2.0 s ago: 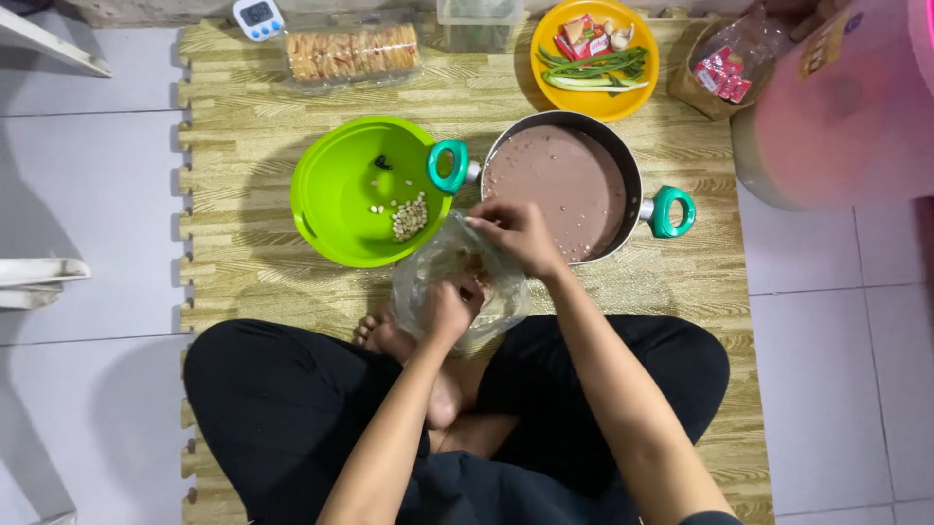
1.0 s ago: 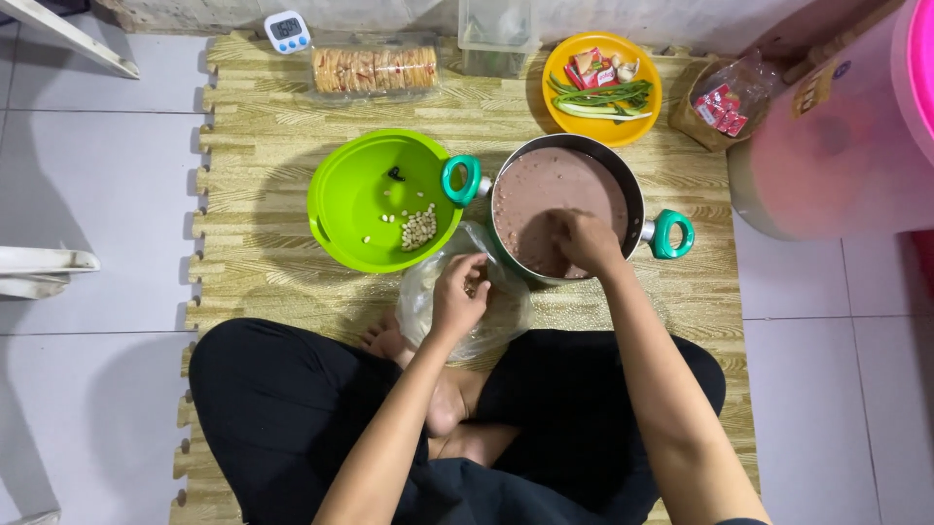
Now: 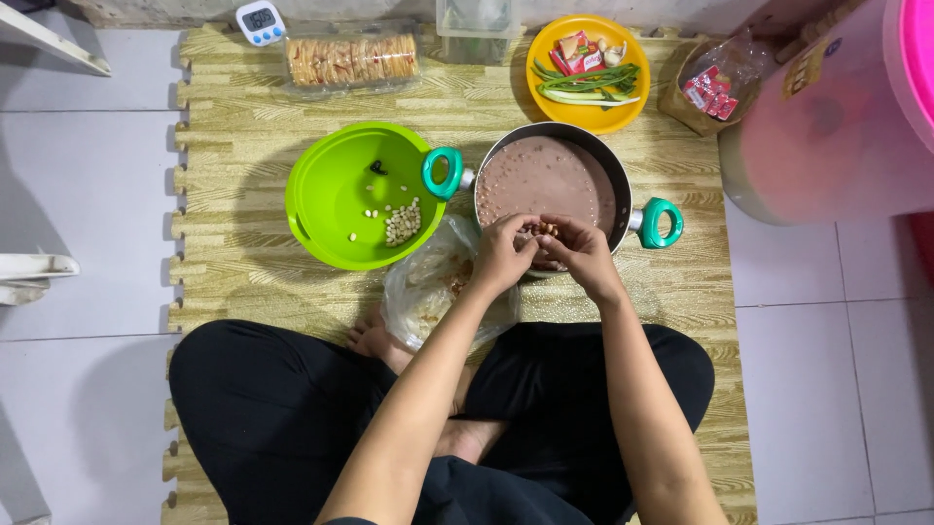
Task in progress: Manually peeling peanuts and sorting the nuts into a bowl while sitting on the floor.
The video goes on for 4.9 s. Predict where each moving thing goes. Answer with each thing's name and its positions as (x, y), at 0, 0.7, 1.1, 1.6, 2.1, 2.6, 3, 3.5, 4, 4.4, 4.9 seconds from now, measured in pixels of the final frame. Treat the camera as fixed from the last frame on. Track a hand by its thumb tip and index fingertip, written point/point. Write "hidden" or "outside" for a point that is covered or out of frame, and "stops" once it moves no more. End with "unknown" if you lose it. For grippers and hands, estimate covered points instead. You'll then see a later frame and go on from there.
left hand: (539, 241)/(541, 224) (537, 240)/(538, 235) stops
right hand: (539, 240)/(540, 215) (542, 236)/(541, 228) (538, 239)/(536, 231) (532, 247)/(532, 238) (532, 247)/(534, 237) stops

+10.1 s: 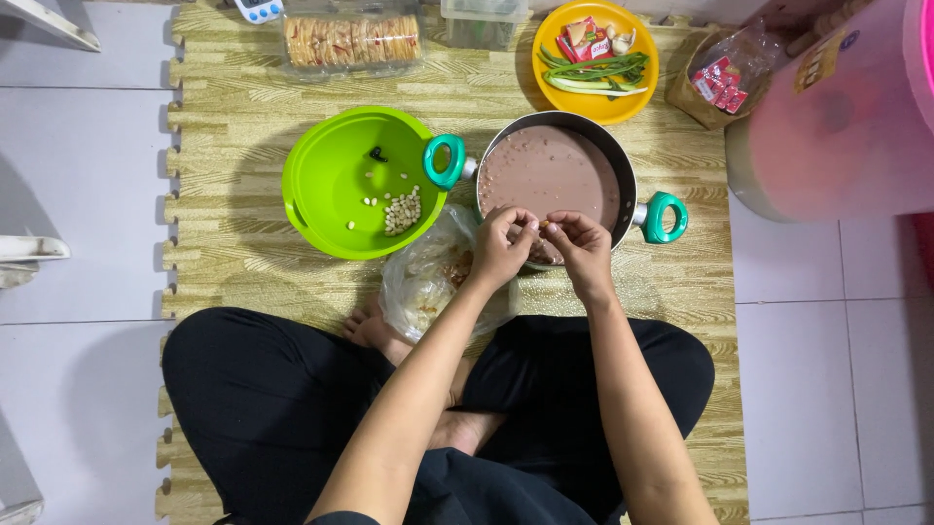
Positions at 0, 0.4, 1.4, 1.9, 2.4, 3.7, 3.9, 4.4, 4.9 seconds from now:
right hand: (548, 227)/(551, 216) (544, 228)/(547, 221) (531, 237)/(535, 220) (540, 232)/(543, 216) stops

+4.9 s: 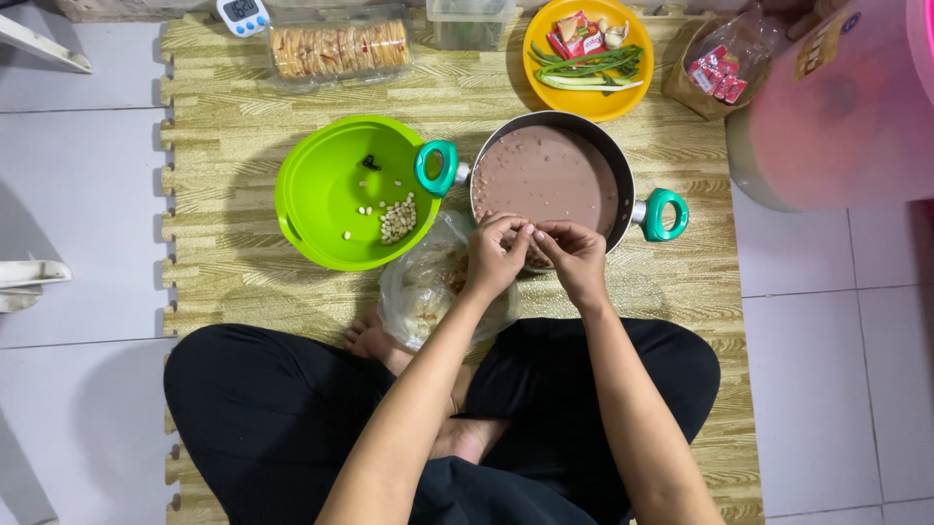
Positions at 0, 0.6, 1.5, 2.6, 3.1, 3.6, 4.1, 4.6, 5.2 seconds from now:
left hand: (531, 227)/(532, 230) (527, 227)/(527, 230) (470, 282)/(463, 285) (474, 266)/(483, 254) (515, 235)/(522, 221) (533, 234)/(536, 217) (535, 231)/(535, 209) (538, 226)/(530, 210) (531, 225)/(528, 216)
right hand: (533, 236)/(539, 226) (530, 235)/(535, 222) (489, 227)/(489, 217) (542, 241)/(530, 212) (531, 244)/(529, 225) (533, 235)/(538, 208) (579, 187)/(543, 194) (575, 192)/(539, 189) (565, 202)/(537, 193)

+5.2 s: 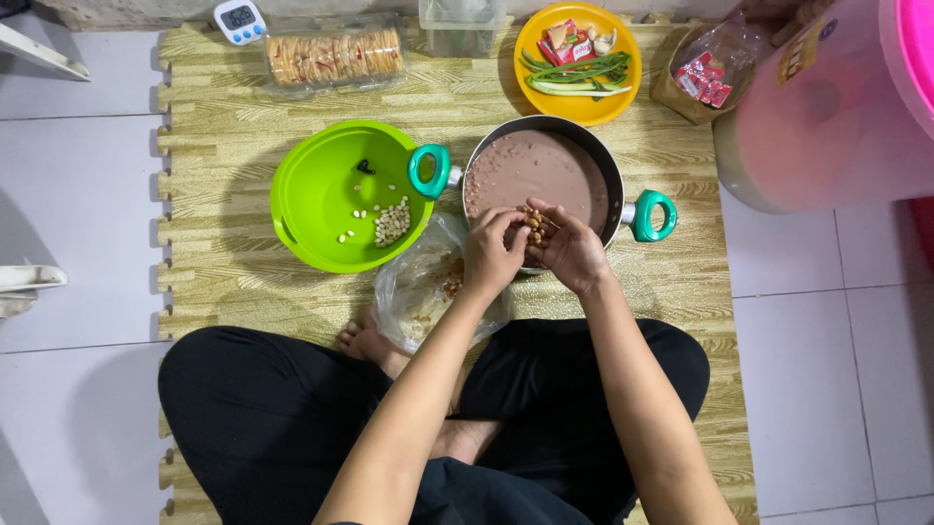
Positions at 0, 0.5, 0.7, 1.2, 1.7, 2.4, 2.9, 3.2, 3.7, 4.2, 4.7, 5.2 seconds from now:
right hand: (559, 207)/(531, 198) (561, 205)/(533, 195) (544, 216)/(533, 200) (526, 226)/(528, 216) (526, 220)/(526, 213) (528, 223)/(528, 216) (526, 225)/(526, 221) (520, 234)/(520, 217) (523, 229)/(520, 217) (526, 229)/(522, 223) (527, 226)/(521, 225) (526, 228)/(530, 223)

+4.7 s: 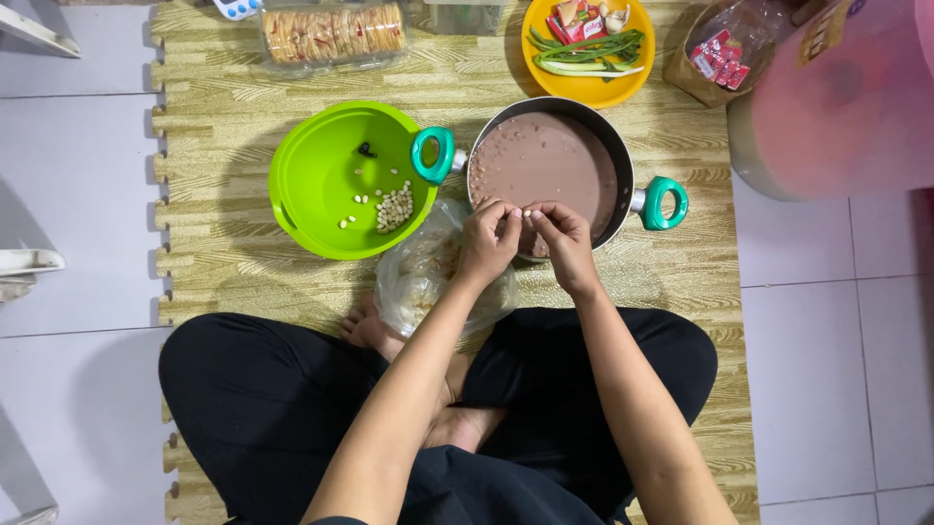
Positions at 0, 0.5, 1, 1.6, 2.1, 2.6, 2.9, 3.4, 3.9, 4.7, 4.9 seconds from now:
single peanut: (525, 213) (528, 211) (526, 211) (524, 208) (526, 208) (526, 207) (528, 209) (532, 207) (542, 204) stops
left hand: (517, 212)/(520, 223) (523, 214)/(525, 220) (521, 214)/(524, 219) (521, 210)/(525, 212) (526, 212)/(526, 214) (525, 209)/(525, 215) (524, 209)/(525, 217) (526, 208)/(523, 213) (526, 212)/(524, 215) (496, 231)/(496, 238) (477, 272)/(473, 276)
right hand: (531, 214)/(524, 213) (530, 215)/(534, 210) (531, 214)/(532, 205) (522, 219)/(524, 202) (520, 223)/(523, 202) (527, 219)/(528, 199) (523, 219)/(528, 203) (533, 213)/(532, 202) (546, 206)/(538, 198) (553, 203)/(541, 200) (544, 206)/(535, 202)

